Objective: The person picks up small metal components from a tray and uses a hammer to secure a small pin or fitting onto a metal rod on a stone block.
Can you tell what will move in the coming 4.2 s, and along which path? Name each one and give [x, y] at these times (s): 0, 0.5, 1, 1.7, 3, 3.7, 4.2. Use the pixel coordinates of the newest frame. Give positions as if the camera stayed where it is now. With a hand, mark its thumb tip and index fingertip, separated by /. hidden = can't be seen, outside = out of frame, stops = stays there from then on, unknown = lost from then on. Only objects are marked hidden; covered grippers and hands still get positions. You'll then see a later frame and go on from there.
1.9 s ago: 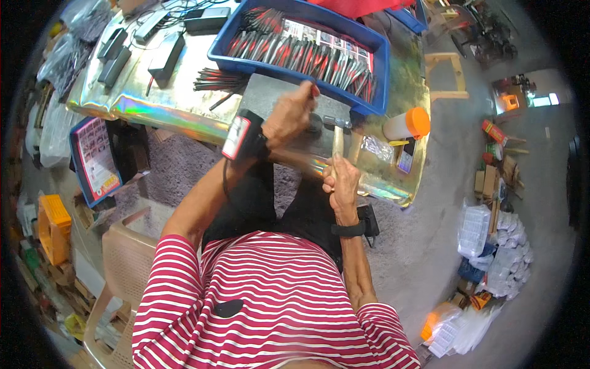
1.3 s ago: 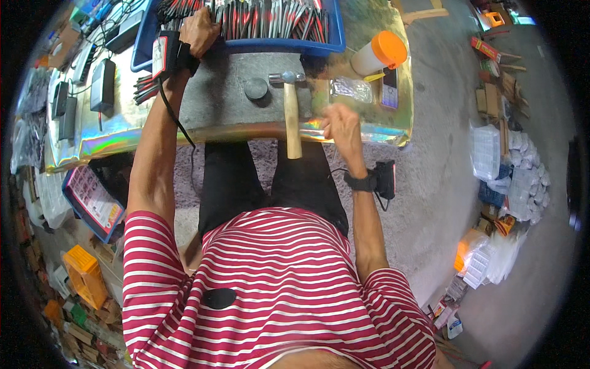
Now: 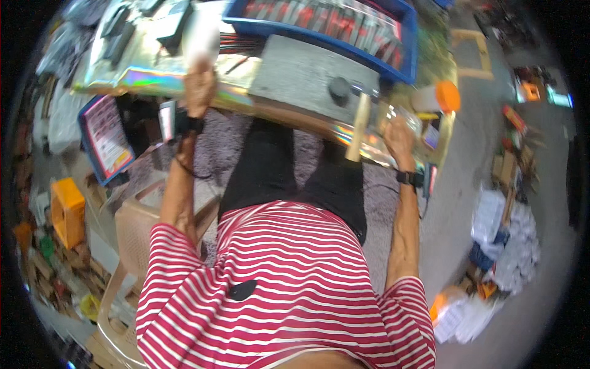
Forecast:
red and black metal rod: [236, 65] [236, 65] [238, 67] [337, 120] [322, 137] [319, 132] [333, 104]
left hand: [211, 67]/[211, 63] [239, 65]/[235, 61] [228, 76]/[225, 73] [297, 101]/[302, 94] [313, 110]/[326, 114] [318, 111]/[327, 118] [331, 101]/[333, 97]
right hand: [387, 123]/[391, 123] [392, 123]/[394, 127] [392, 122]/[392, 120] [369, 106]/[364, 103] [346, 135]/[342, 128] [343, 136]/[341, 126] [343, 124]/[344, 110]

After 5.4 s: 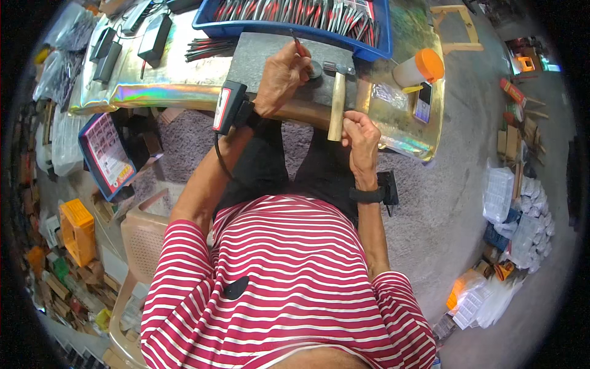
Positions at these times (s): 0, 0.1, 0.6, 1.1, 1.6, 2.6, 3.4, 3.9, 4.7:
wooden-handled hammer: [338, 97] [338, 97] [334, 95] [333, 95] [366, 62] [449, 74] [338, 95] stops
red and black metal rod: [301, 51] [302, 50] [313, 56] [319, 59] [323, 64] [328, 62] [295, 20] hidden hidden
left hand: [309, 59]/[310, 59] [308, 60]/[309, 59] [312, 67]/[312, 60] [314, 71]/[316, 64] [313, 69]/[318, 65] [318, 68]/[321, 63] [300, 26]/[299, 27] [286, 8]/[278, 7] [192, 52]/[192, 47]
right hand: [347, 121]/[345, 117] [348, 118]/[345, 116] [334, 113]/[327, 115] [339, 110]/[329, 112] [382, 97]/[382, 100] [407, 104]/[414, 102] [339, 106]/[331, 118] [367, 111]/[360, 116] [379, 102]/[378, 100]

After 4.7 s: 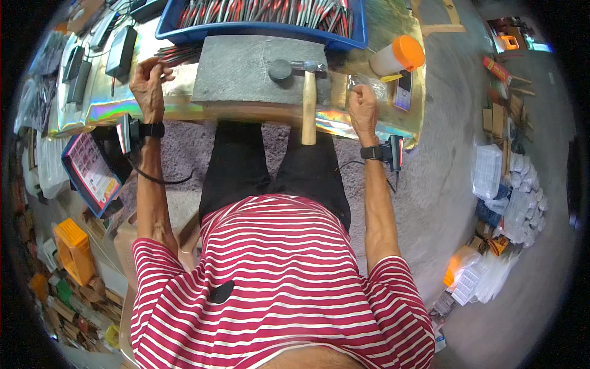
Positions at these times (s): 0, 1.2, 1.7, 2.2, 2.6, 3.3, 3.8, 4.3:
red and black metal rod: hidden hidden hidden hidden hidden hidden [175, 61] [273, 114]
left hand: [159, 63]/[158, 57] [148, 96]/[150, 90] [151, 98]/[153, 93] [150, 100]/[152, 95] [153, 86]/[156, 81] [163, 106]/[161, 102] [166, 76]/[167, 77] [261, 127]/[263, 125]
right hand: [357, 93]/[355, 90] [356, 91]/[357, 89] [358, 91]/[359, 88] [355, 90]/[359, 89] [365, 89]/[367, 93] [362, 96]/[364, 96] [366, 92]/[366, 91] [311, 72]/[306, 71]

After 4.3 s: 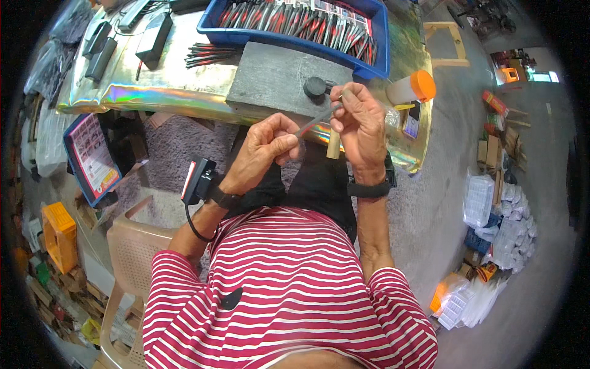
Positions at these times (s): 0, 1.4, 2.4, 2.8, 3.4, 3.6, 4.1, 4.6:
red and black metal rod: [311, 125] [313, 134] [289, 105] [295, 82] [302, 64] [303, 65] [305, 67] [309, 70]
left hand: [298, 135]/[298, 134] [296, 150]/[301, 146] [310, 111]/[313, 105] [313, 95]/[314, 91] [312, 79]/[312, 77] [313, 79]/[312, 77] stops
right hand: [351, 93]/[346, 91] [346, 105]/[342, 105] [327, 112]/[322, 113] [323, 108]/[314, 101] [326, 112]/[319, 98] [348, 122]/[342, 111] [358, 137]/[354, 129] [344, 130]/[334, 133]

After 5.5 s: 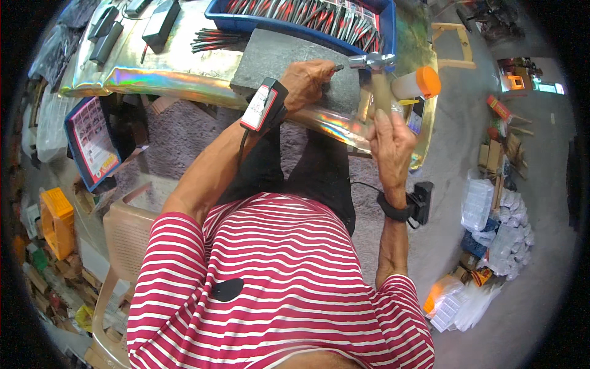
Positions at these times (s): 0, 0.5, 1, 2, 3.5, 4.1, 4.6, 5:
wooden-handled hammer: [382, 92] [470, 86] [469, 98] [349, 99] stops
red and black metal rod: [333, 71] [332, 68] [334, 71] [295, 47] hidden hidden hidden hidden
left hand: [324, 76]/[328, 73] [322, 77]/[326, 71] [326, 76]/[329, 71] [311, 51]/[311, 53] [290, 15]/[280, 8] [200, 38]/[202, 37] [199, 54]/[199, 47] [199, 55]/[198, 50]
right hand: [379, 114]/[370, 120] [448, 124]/[447, 114] [432, 126]/[441, 127] [347, 111]/[333, 119] [374, 113]/[373, 113] [375, 110]/[378, 115] [376, 113]/[378, 117] [377, 117]/[377, 116]

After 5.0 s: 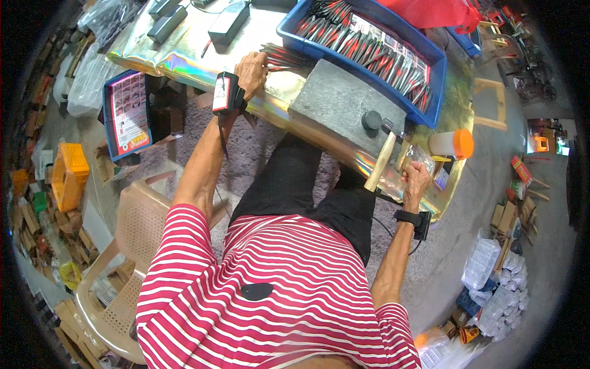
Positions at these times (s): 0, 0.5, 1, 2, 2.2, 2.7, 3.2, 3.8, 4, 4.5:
red and black metal rod: hidden [282, 65] [357, 139] [345, 141] [346, 143] [349, 143] [344, 128] [366, 100] stops
left hand: [258, 66]/[258, 62] [265, 71]/[265, 70] [342, 134]/[344, 132] [350, 140]/[357, 145] [346, 139]/[356, 144] [346, 138]/[356, 144] [358, 141]/[361, 143] [372, 116]/[373, 114] [373, 112]/[372, 111] [372, 110]/[370, 109]
right hand: [409, 165]/[409, 164] [416, 161]/[416, 161] [388, 146]/[385, 144] [373, 162]/[370, 154] [372, 163]/[371, 152] [374, 162]/[371, 152] [370, 156]/[370, 148] [383, 147]/[386, 135] [393, 160]/[396, 151] [387, 169]/[384, 164]

